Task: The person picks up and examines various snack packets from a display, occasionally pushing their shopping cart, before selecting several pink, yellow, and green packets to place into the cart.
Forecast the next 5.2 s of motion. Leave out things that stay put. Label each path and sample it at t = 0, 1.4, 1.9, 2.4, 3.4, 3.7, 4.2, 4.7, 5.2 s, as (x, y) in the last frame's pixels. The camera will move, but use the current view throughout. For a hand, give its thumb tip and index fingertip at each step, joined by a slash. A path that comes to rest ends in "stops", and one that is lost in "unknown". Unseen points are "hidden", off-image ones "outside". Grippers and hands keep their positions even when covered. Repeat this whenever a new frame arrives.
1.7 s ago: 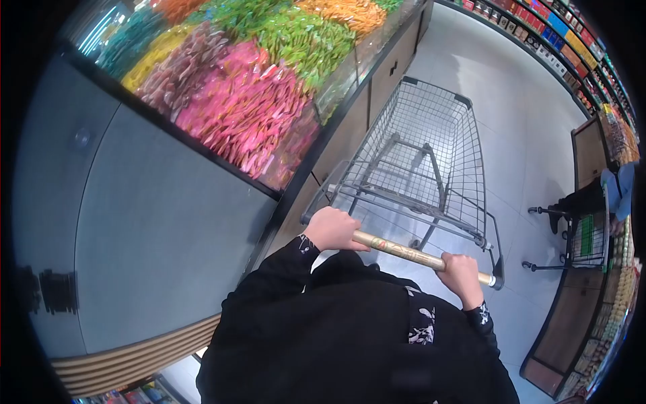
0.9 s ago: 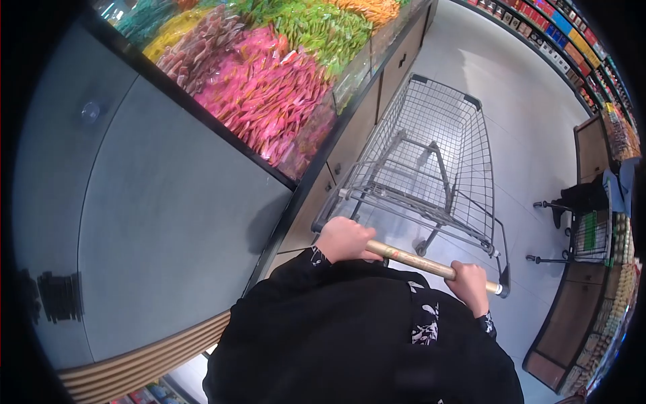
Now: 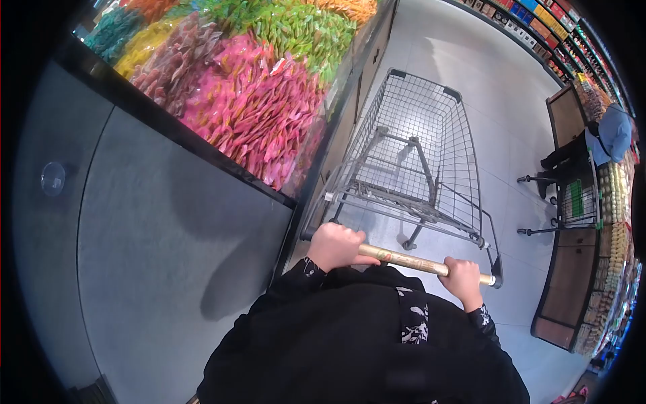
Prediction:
metal shopping cart: (412, 167) (424, 110) (420, 89) (407, 91) (395, 44) stops
bunch of pink snack packets: hidden hidden hidden hidden hidden (215, 92) (240, 50) (267, 64) (271, 83)
left hand: (376, 262)/(349, 245) (422, 120)/(401, 130) (412, 94)/(399, 94) (409, 87)/(399, 94) (239, 115)/(232, 107) (242, 117)/(237, 108) (240, 98)/(233, 96) (287, 71)/(241, 65) (293, 91)/(246, 84)
right hand: (443, 272)/(450, 271) (478, 156)/(482, 153) (471, 139)/(473, 138) (466, 127)/(468, 124) (233, 93)/(224, 92) (208, 77)/(205, 81) (230, 34)/(230, 41) (244, 61)/(235, 68) (243, 98)/(232, 97)

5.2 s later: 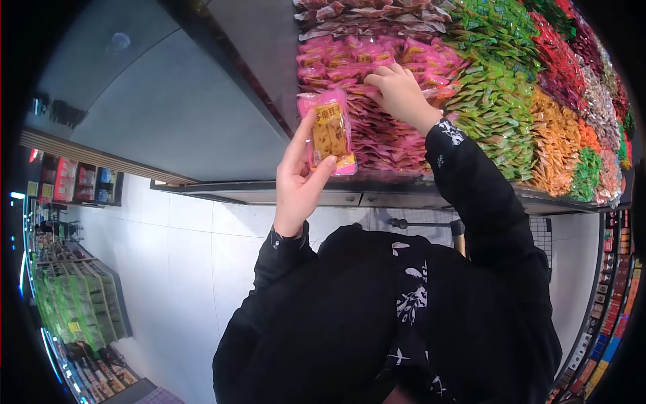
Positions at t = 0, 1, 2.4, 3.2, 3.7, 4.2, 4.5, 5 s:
bunch of pink snack packets: (329, 132) (328, 115) (329, 125) (356, 125) (378, 123) (388, 148) (349, 133) (323, 135)
pink snack packet: hidden (370, 85) (331, 127) hidden hidden hidden hidden hidden
pink snack packet: hidden hidden (367, 71) (392, 140) (439, 141) (395, 149) (349, 133) (323, 135)
left hand: (332, 158)/(312, 110) (325, 117)/(326, 101) (325, 118)/(332, 104) (365, 125)/(367, 111) (364, 114)/(393, 112) (385, 130)/(400, 129) (349, 130)/(363, 119) (320, 126)/(335, 115)
right hand: (372, 92)/(367, 82) (382, 61)/(381, 62) (376, 67)/(375, 60) (382, 105)/(381, 98) (431, 95)/(429, 95) (396, 89)/(397, 84) (368, 84)/(364, 76) (370, 53)/(372, 54)

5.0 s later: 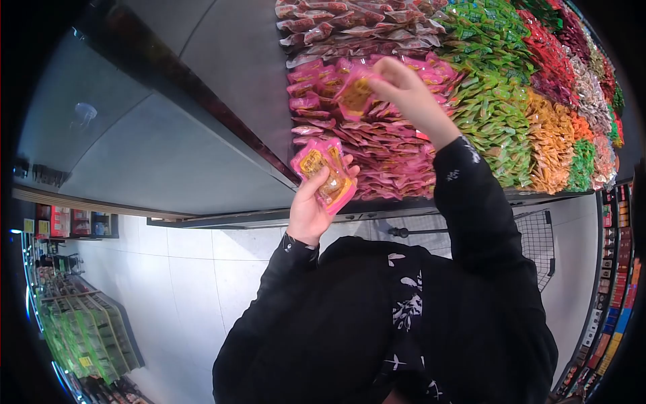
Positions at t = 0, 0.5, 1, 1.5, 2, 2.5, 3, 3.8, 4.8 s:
bunch of pink snack packets: (325, 176) (345, 174) (358, 181) (348, 167) (488, 212) (534, 276) (516, 249) (467, 262) (528, 235)
pink snack packet: (356, 92) (407, 165) (377, 179) hidden hidden hidden hidden hidden hidden
left hand: (322, 168)/(335, 151) (342, 179)/(359, 150) (365, 185)/(374, 160) (376, 186)/(363, 159) (521, 246)/(535, 196) (572, 260)/(573, 255) (536, 242)/(535, 243) (491, 253)/(480, 258) (522, 294)/(518, 288)
right hand: (368, 82)/(370, 82) (398, 130)/(395, 119) (386, 156)/(391, 134) (359, 185)/(371, 131) (532, 227)/(541, 198) (574, 291)/(573, 280) (544, 255)/(541, 253) (469, 254)/(468, 259) (527, 319)/(524, 316)

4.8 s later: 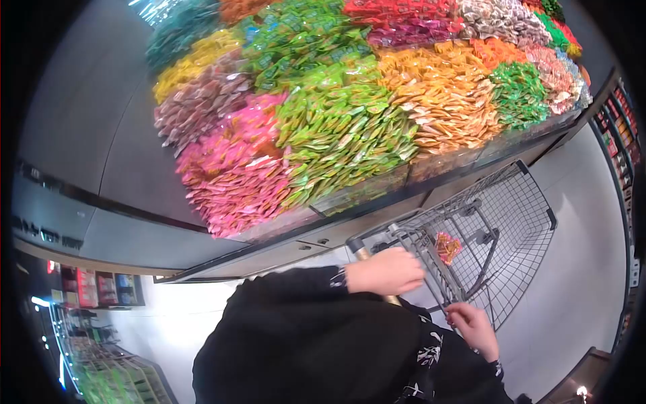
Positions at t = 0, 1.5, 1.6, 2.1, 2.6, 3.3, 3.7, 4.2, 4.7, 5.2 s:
metal shopping cart: (474, 242) (523, 204) (524, 201) (545, 193) (568, 186) (566, 169) (563, 143) stops
left hand: (423, 285)/(417, 278) (509, 213)/(495, 207) (509, 217)/(493, 211) (529, 201)/(515, 199) (550, 185)/(540, 185) (540, 142)/(537, 140) (448, 96)/(446, 90) (443, 94)/(442, 92) (450, 84)/(443, 76) (432, 104)/(431, 93)
right hand: (456, 313)/(450, 310) (510, 292)/(516, 292) (514, 290)/(519, 290) (539, 271)/(545, 272) (562, 231)/(563, 225) (564, 206)/(567, 202) (506, 129)/(501, 118) (463, 95)/(457, 83) (453, 87)/(449, 76) (465, 67)/(453, 60)

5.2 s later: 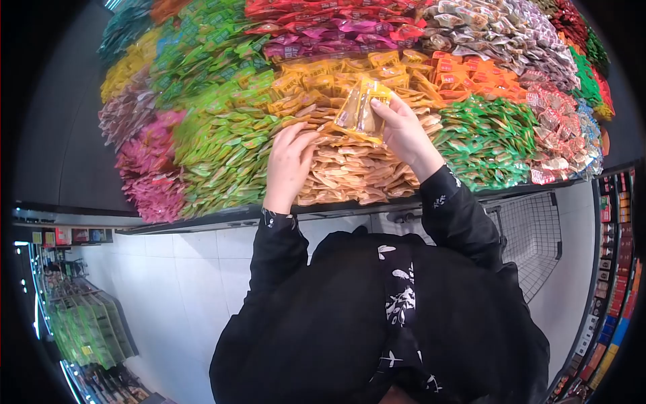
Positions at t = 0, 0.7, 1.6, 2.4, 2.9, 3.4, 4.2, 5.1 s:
bunch of yellow snack packets: (363, 109) (365, 139) (321, 161) (310, 155) (349, 157) (310, 151) (322, 143) (373, 149)
yellow snack packet: hidden hidden hidden (361, 140) (357, 159) (315, 150) hidden hidden
yellow snack packet: hidden hidden hidden hidden hidden hidden (365, 130) (382, 150)
left hand: (313, 147)/(314, 132) (324, 135)/(339, 124) (326, 163)/(324, 146) (314, 158)/(312, 139) (362, 168)/(359, 145) (315, 153)/(312, 137) (325, 147)/(332, 131) (378, 164)/(379, 139)
right hand: (374, 100)/(367, 86) (381, 129)/(369, 122) (367, 132)/(362, 122) (368, 108)/(366, 107) (383, 120)/(376, 113) (379, 110)/(374, 101) (372, 96)/(375, 90) (386, 137)/(403, 108)

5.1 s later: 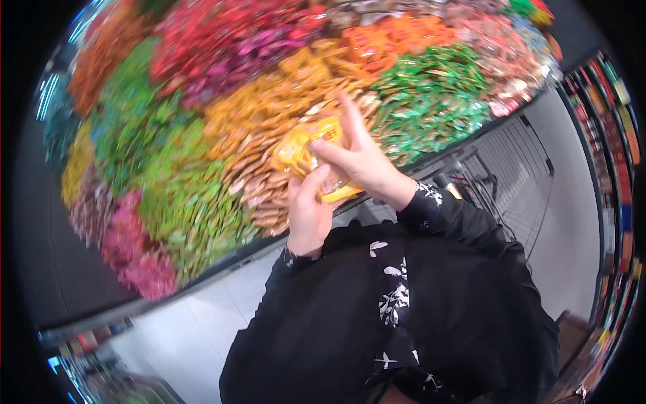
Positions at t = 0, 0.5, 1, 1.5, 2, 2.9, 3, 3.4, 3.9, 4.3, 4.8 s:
metal shopping cart: (495, 182) (495, 182) (495, 182) (495, 182) (495, 182) (565, 155) (554, 158) (557, 156) (584, 157) (598, 160) (600, 146)
bunch of yellow snack packets: (315, 157) (455, 179) (551, 191) (490, 210) (481, 204) (539, 166) stops
left hand: (322, 172)/(315, 145) (453, 197)/(439, 145) (538, 196)/(541, 184) (507, 220)/(510, 210) (514, 212)/(521, 202) (506, 197)/(506, 191) (500, 196)/(494, 192) (509, 194)/(500, 192) (540, 178)/(533, 178) (555, 168)/(549, 169) (564, 154)/(557, 154)
right hand: (316, 144)/(325, 105) (492, 197)/(473, 166) (552, 187)/(546, 181) (485, 202)/(484, 204) (480, 204)/(480, 207) (513, 262)/(524, 244) (510, 267)/(521, 253) (515, 261)/(526, 259) (547, 242)/(557, 244) (565, 226)/(572, 228) (573, 208)/(580, 210)

